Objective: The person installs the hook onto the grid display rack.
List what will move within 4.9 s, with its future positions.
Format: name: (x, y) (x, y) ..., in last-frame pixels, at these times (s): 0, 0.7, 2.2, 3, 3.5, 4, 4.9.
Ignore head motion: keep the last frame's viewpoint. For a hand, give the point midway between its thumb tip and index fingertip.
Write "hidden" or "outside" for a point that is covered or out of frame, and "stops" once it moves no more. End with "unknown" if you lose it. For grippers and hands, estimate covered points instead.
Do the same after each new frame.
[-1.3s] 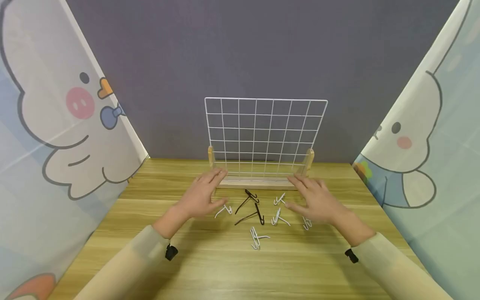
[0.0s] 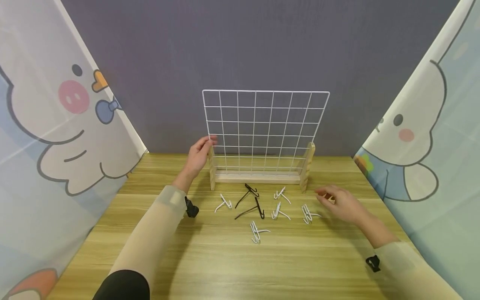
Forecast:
white wire hook: (308, 214) (308, 214) (296, 192) (269, 158) (249, 144) (238, 131) (230, 127)
right hand: (319, 197) (316, 218) (302, 200) (272, 167) (249, 152) (236, 137) (227, 129)

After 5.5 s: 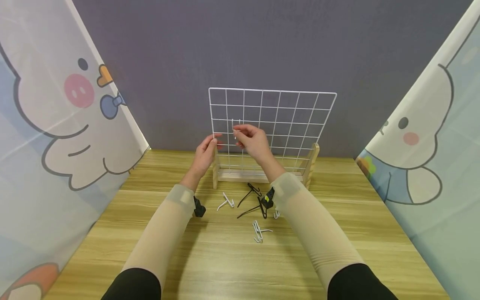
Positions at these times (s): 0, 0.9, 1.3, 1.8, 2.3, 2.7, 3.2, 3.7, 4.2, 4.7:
right hand: (233, 129) (260, 158) (282, 182) (293, 196) (291, 201) (288, 203) (288, 202) (287, 202) (288, 202) (290, 197)

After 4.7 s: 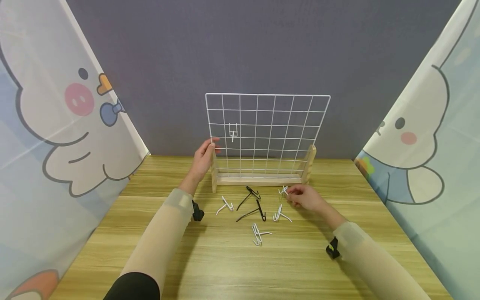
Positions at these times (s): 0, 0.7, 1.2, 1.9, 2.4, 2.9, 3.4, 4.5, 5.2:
white wire hook: (284, 191) (289, 175) (292, 157) (301, 122) (298, 115) (298, 117) stops
right hand: (288, 199) (292, 183) (294, 164) (300, 128) (297, 119) (299, 120) (300, 119) (305, 144) (293, 184)

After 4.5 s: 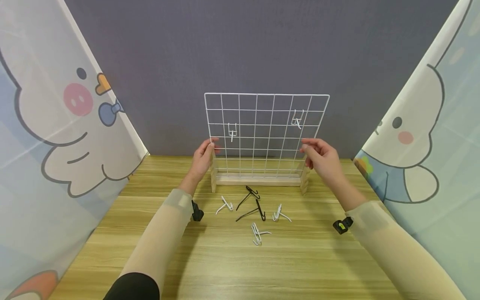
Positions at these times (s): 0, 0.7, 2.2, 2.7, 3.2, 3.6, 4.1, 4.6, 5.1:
white wire hook: (280, 213) (280, 213) (278, 212) (279, 211) (281, 208) (282, 206) (281, 188) (275, 173) (269, 157)
right hand: (304, 144) (292, 183) (284, 220) (285, 219) (286, 217) (287, 214) (285, 196) (279, 180) (269, 164)

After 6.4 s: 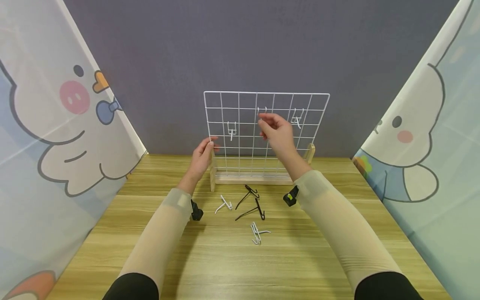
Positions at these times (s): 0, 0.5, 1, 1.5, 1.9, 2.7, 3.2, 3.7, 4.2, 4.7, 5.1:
black wire hook: (257, 209) (257, 209) (257, 209) (257, 209) (257, 209) (257, 209) (257, 209) (257, 209) (257, 209) (264, 208) (272, 203)
right hand: (258, 117) (261, 117) (261, 118) (261, 118) (263, 120) (265, 156) (268, 196) (265, 219) (264, 219) (273, 218) (281, 213)

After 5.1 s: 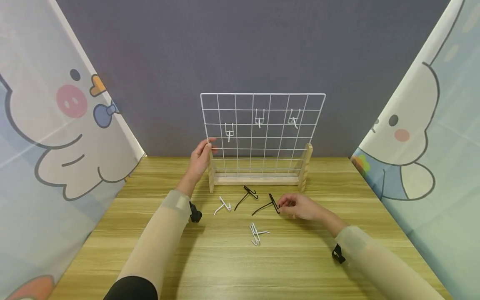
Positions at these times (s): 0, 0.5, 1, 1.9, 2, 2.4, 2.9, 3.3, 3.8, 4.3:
black wire hook: (271, 203) (272, 203) (275, 204) (278, 206) (278, 206) (279, 205) (279, 202) (280, 203) (279, 202) (283, 197)

